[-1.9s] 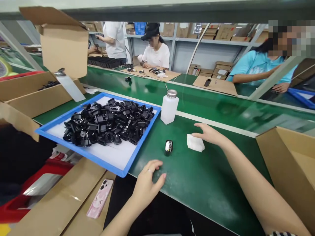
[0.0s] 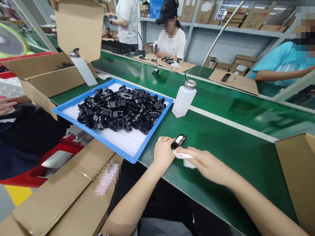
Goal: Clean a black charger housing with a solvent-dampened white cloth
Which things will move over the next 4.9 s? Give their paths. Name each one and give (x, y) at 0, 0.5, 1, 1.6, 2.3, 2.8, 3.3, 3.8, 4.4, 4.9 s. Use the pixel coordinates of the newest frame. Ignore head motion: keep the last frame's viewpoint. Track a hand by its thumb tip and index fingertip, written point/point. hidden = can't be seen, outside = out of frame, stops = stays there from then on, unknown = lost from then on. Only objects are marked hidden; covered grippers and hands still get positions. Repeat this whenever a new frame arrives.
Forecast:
white cloth: (185, 158) (207, 89) (193, 77) (191, 79) (192, 81) (191, 85) (185, 138) (176, 153) (206, 133) (206, 133)
right hand: (190, 155)/(177, 152) (208, 85)/(205, 85) (194, 80)/(189, 72) (194, 84)/(190, 75) (194, 84)/(190, 76) (197, 88)/(189, 80) (188, 136)/(183, 128) (182, 158)/(171, 147) (205, 125)/(206, 119) (208, 125)/(203, 120)

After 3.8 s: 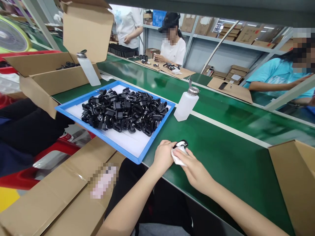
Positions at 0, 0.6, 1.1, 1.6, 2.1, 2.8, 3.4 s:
white cloth: (179, 155) (207, 137) stops
black charger plug cap: hidden hidden (150, 131) (194, 145) (182, 145) (184, 144) (185, 143)
left hand: (175, 150)/(177, 144) (141, 135)/(143, 128) (151, 132)/(151, 130) (186, 148)/(186, 142) (181, 150)/(179, 141) (183, 149)/(179, 142) (183, 151)/(177, 149)
right hand: (186, 159)/(175, 148) (206, 129)/(207, 124) (209, 129)/(205, 124) (197, 147)/(195, 143) (188, 144)/(183, 143) (185, 148)/(180, 141) (186, 149)/(184, 145)

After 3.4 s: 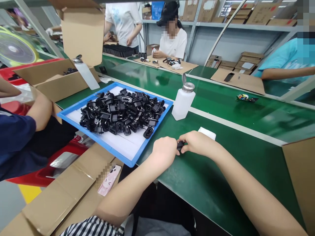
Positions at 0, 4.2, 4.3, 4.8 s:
white cloth: (208, 134) (210, 108) (209, 89) (190, 79)
right hand: (182, 150)/(180, 146) (211, 104)/(209, 100) (210, 88)/(210, 82) (192, 83)/(196, 71)

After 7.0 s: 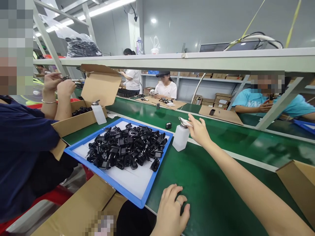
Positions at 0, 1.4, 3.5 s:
white cloth: (186, 122) (210, 137) (183, 170)
right hand: (190, 125)/(187, 114) (215, 136)/(210, 129) (183, 161)/(176, 154)

